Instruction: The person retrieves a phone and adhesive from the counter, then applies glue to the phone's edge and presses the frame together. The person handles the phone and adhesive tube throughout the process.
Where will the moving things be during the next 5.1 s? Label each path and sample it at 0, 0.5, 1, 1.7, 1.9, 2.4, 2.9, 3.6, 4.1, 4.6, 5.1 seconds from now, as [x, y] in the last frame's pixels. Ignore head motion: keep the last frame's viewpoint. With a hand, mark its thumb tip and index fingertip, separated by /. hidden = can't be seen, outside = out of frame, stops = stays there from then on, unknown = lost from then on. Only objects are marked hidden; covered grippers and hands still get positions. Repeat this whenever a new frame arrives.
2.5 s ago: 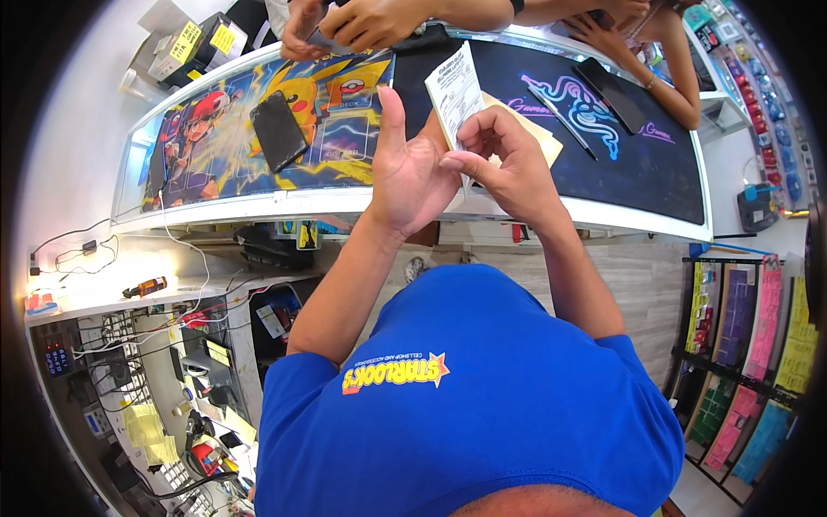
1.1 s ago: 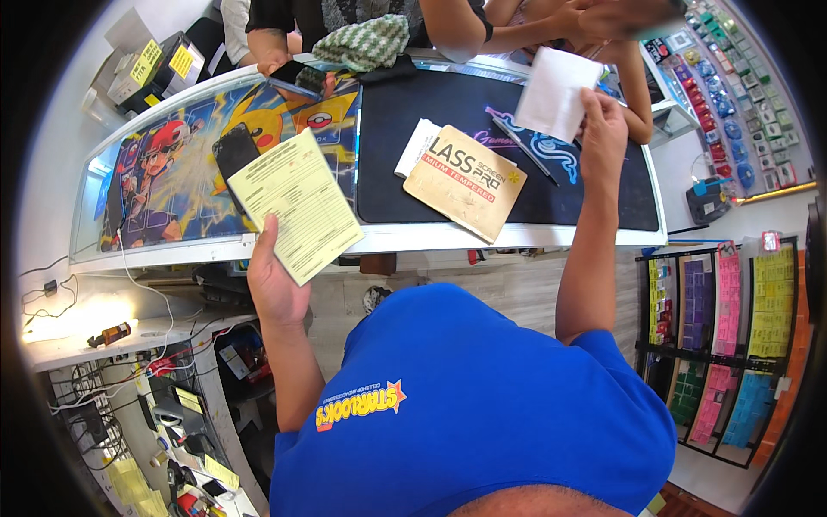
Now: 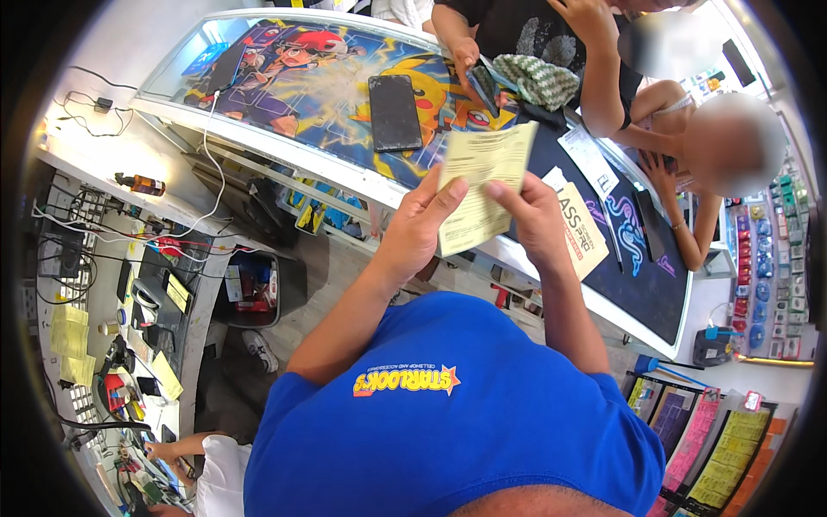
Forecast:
yellow paper form: [481, 187] [554, 203] [514, 185] [564, 204] [616, 243] [590, 252] [612, 243] [601, 240] [599, 240] [597, 239] [587, 243]
cracked black phone screen: [394, 112] [391, 102] [378, 97] [530, 158] [532, 211] [564, 209] hidden hidden hidden hidden [572, 290]
blue smartphone: [483, 88] [483, 88] [483, 88] [483, 88] [483, 88] [483, 88] [483, 88] [396, 89] [398, 104] [401, 143] [516, 190]
left hand: [457, 181]/[476, 168] [415, 115]/[372, 83] [391, 110]/[364, 81] [535, 178]/[528, 157] [542, 212]/[527, 193] [591, 190]/[579, 206] [390, 89]/[344, 87] [377, 65]/[352, 71] [357, 72]/[354, 77] [364, 104]/[394, 94] [499, 154]/[502, 149]
right hand: [490, 187]/[482, 176] [564, 221]/[559, 204] [530, 202]/[518, 181] [577, 217]/[571, 198] [624, 248]/[620, 228] [598, 259]/[583, 222] [625, 255]/[609, 238] [615, 253]/[603, 234] [614, 251]/[600, 231] [613, 250]/[598, 230] [605, 254]/[585, 235]

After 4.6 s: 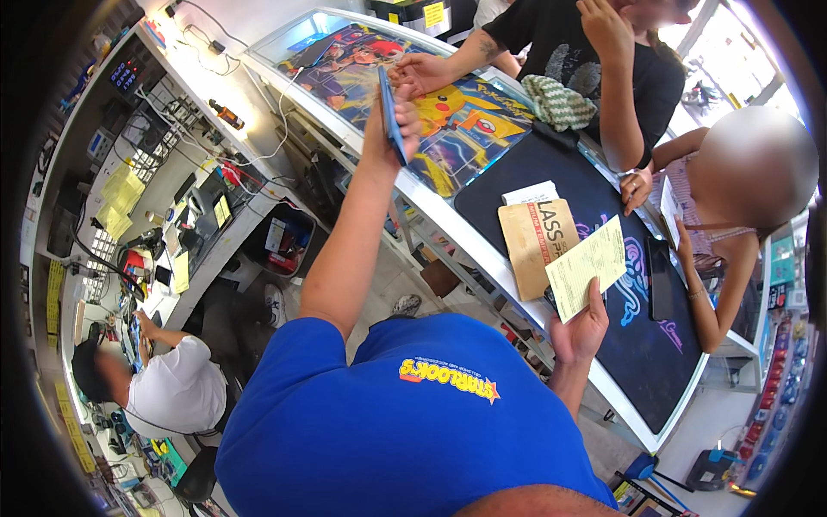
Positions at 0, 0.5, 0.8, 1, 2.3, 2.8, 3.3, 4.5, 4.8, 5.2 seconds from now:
yellow paper form: [585, 268] [572, 268] [577, 266] [570, 261] [336, 232] [213, 332] [251, 504] outside outside outside
blue smartphone: [392, 116] [486, 174] [538, 234] [536, 222] hidden hidden hidden hidden hidden hidden
left hand: [386, 91]/[409, 88] [475, 142]/[488, 145] [549, 207]/[545, 184] [541, 194]/[545, 163] [326, 235]/[332, 220] [206, 340]/[212, 327] [252, 504]/[252, 495] outside outside outside
right hand: [600, 284]/[589, 260] [587, 283]/[574, 261] [592, 282]/[581, 260] [587, 276]/[574, 256] [345, 236]/[345, 227] [208, 325]/[209, 322] [242, 504]/[236, 502] [76, 436]/[76, 434] unknown

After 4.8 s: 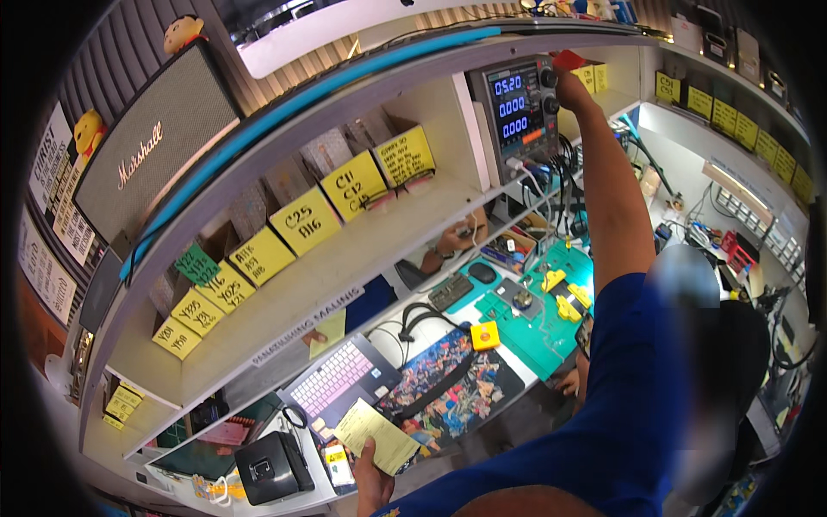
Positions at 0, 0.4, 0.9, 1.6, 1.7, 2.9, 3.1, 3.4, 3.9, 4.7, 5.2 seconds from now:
yellow paper form: [377, 437] [374, 414] hidden hidden hidden [384, 407] [395, 407] [422, 434] outside hidden [772, 427]
bundle of bubble-wrapped screens: hidden hidden hidden hidden hidden [598, 74] [624, 109] [677, 193] hidden hidden hidden
left hand: [368, 441]/[372, 431] [362, 419]/[375, 413] unknown
right hand: [555, 85]/[544, 67] [570, 72]/[569, 71] [523, 78]/[540, 60] [530, 60]/[532, 54] [529, 62]/[530, 58] [621, 68]/[618, 69] [648, 95]/[644, 91] [702, 169]/[695, 156] unknown

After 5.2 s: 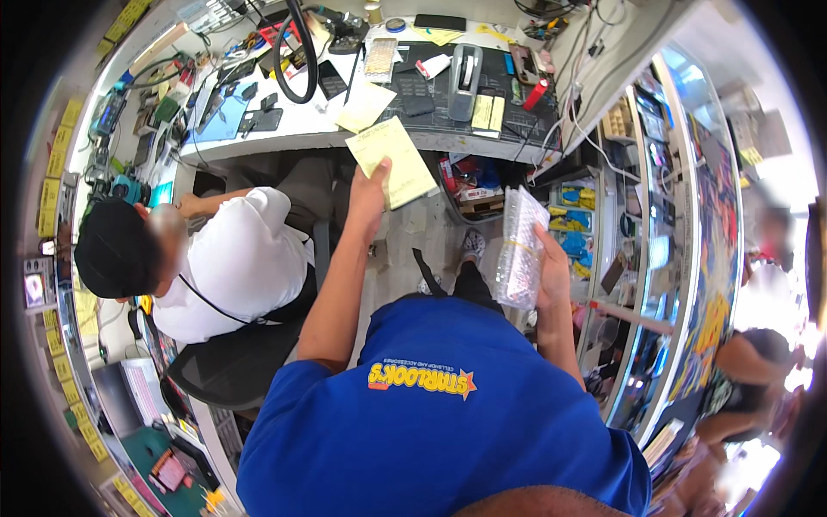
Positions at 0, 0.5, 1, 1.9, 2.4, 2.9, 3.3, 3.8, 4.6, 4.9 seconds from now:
yellow paper form: [390, 162] [360, 119] [368, 117] [370, 106] stops
bundle of bubble-wrapped screens: [521, 248] [517, 187] [500, 161] [526, 172] [529, 180] [541, 177] [542, 190] [588, 235] [588, 312] [596, 316]
gray tape dispenser: [464, 83] [464, 83] [464, 83] [464, 73] [472, 58] [471, 61] [471, 56] [444, 108] [620, 223] [616, 227]
left hand: [387, 162]/[385, 153] [359, 114]/[350, 117] [363, 114]/[333, 116] [467, 113]/[451, 96] [466, 89]/[454, 71] [471, 86]/[452, 72] [467, 78]/[444, 66] [409, 144]/[388, 120] [593, 238]/[600, 220] [595, 241]/[603, 226]
right hand: [540, 228]/[520, 221] [528, 161]/[513, 161] [512, 136]/[494, 137] [542, 153]/[525, 149] [547, 160]/[536, 155] [560, 160]/[547, 152] [563, 169]/[554, 165] [608, 218]/[595, 211] [613, 304]/[597, 291] [617, 310]/[603, 297]

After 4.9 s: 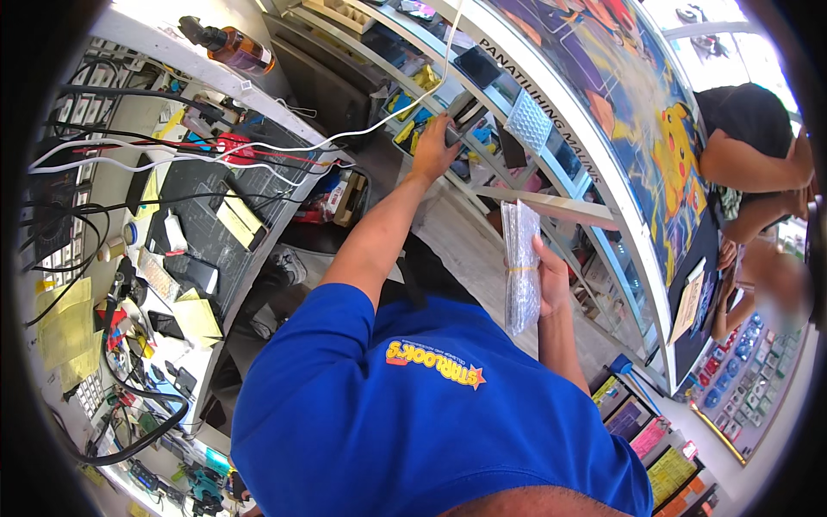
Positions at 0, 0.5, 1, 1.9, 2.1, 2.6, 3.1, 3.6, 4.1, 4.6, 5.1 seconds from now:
bundle of bubble-wrapped screens: [521, 266] [492, 224] [306, 261] [219, 362] [210, 338] [210, 299] [211, 317] [327, 258] [360, 228] [268, 293] [244, 327]
single bubble-wrapped screen packet: hidden hidden hidden hidden hidden [180, 339] [188, 336] [452, 121] [588, 65] stops
silver-backed replacement screen: hidden hidden hidden hidden hidden hidden hidden hidden hidden [267, 286] [238, 323]
left hand: [460, 143]/[452, 123] [452, 156]/[430, 120] [317, 274]/[310, 239] [243, 382]/[227, 348] [204, 372]/[208, 337] [185, 362]/[182, 326] [198, 348]/[166, 342] [429, 136]/[439, 27] [547, 57]/[524, 5] [209, 287]/[206, 270] [183, 353]/[189, 336]
right hand: [539, 237]/[514, 232] [504, 196]/[487, 187] [303, 248]/[292, 207] [212, 345]/[202, 296] [228, 339]/[227, 325] [221, 313]/[213, 290] [229, 313]/[221, 293] [339, 240]/[328, 220] [377, 235]/[369, 207] [294, 295]/[279, 260] [255, 287]/[242, 268]

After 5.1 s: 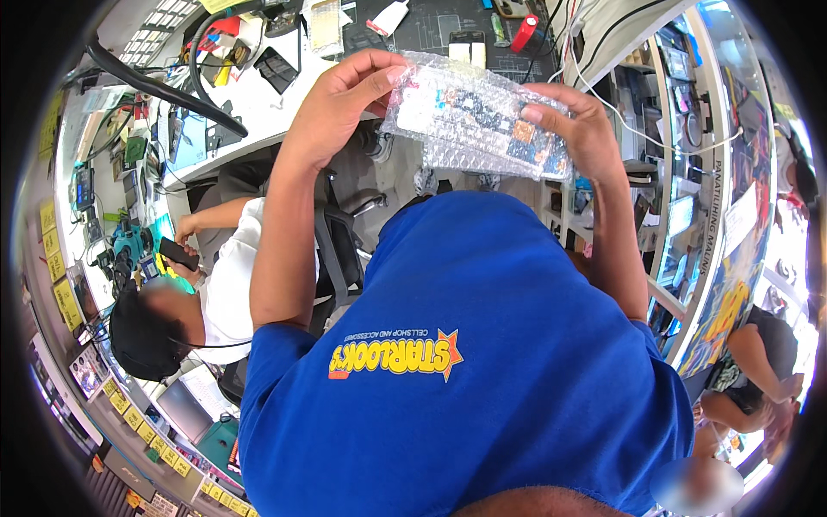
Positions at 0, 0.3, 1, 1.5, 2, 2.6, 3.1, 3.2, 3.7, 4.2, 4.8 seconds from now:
bundle of bubble-wrapped screens: [478, 121] [473, 125] [547, 134] [554, 138] [562, 142] [576, 153] [580, 153] [580, 154] [554, 146] [522, 141] [431, 73]
silver-backed replacement screen: [478, 114] [476, 117] [410, 106] [412, 100] [430, 90] [461, 82] [468, 77] [469, 77] [471, 77] [470, 81] hidden
left hand: [397, 70]/[410, 70] [394, 81]/[399, 83] [293, 88]/[304, 95] [289, 81]/[303, 84] [312, 61]/[328, 70] [336, 39]/[358, 42] [347, 28]/[370, 39] [348, 27]/[372, 36] [362, 26]/[387, 33] [380, 22]/[392, 33] [375, 32]/[352, 2]
right hand: [524, 113]/[518, 93] [515, 112]/[511, 91] [588, 103]/[571, 91] [598, 103]/[577, 88] [614, 107]/[591, 92] [633, 119]/[608, 98] [636, 119]/[613, 98] [636, 119]/[612, 98] [610, 115]/[584, 94] [568, 101]/[545, 87] [491, 83]/[472, 69]

